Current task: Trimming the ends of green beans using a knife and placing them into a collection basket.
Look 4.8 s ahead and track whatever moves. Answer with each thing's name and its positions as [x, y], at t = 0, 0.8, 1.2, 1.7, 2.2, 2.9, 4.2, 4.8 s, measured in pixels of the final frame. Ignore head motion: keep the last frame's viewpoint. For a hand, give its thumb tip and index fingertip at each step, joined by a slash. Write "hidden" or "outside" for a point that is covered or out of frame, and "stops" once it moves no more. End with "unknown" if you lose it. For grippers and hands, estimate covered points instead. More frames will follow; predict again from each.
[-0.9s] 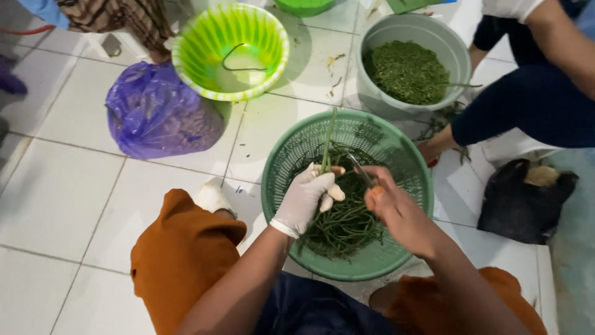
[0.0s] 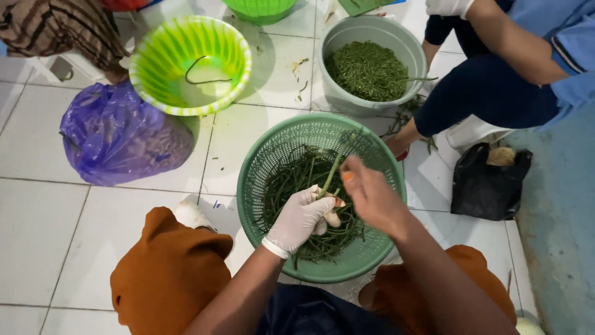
knife with green handle: [354, 160] [381, 164] [369, 189] [389, 171] [391, 159] [308, 253] [341, 161] [336, 171]
small bunch of long green beans: [327, 183] [350, 192] [326, 181] [343, 183] [350, 177] [299, 180] [310, 163] [322, 175]
left hand: [335, 200]/[335, 202] [343, 217]/[344, 221] [333, 197]/[332, 201] [339, 202]/[347, 208] [322, 193]/[320, 173] [299, 189]/[302, 179] [327, 175]/[319, 167] [335, 199]/[331, 195]
right hand: [347, 175]/[340, 175] [387, 146]/[368, 165] [341, 186]/[343, 181] [365, 158]/[364, 147] [368, 155]/[363, 151] [310, 257]/[297, 242] [358, 164]/[331, 162] [344, 179]/[347, 195]

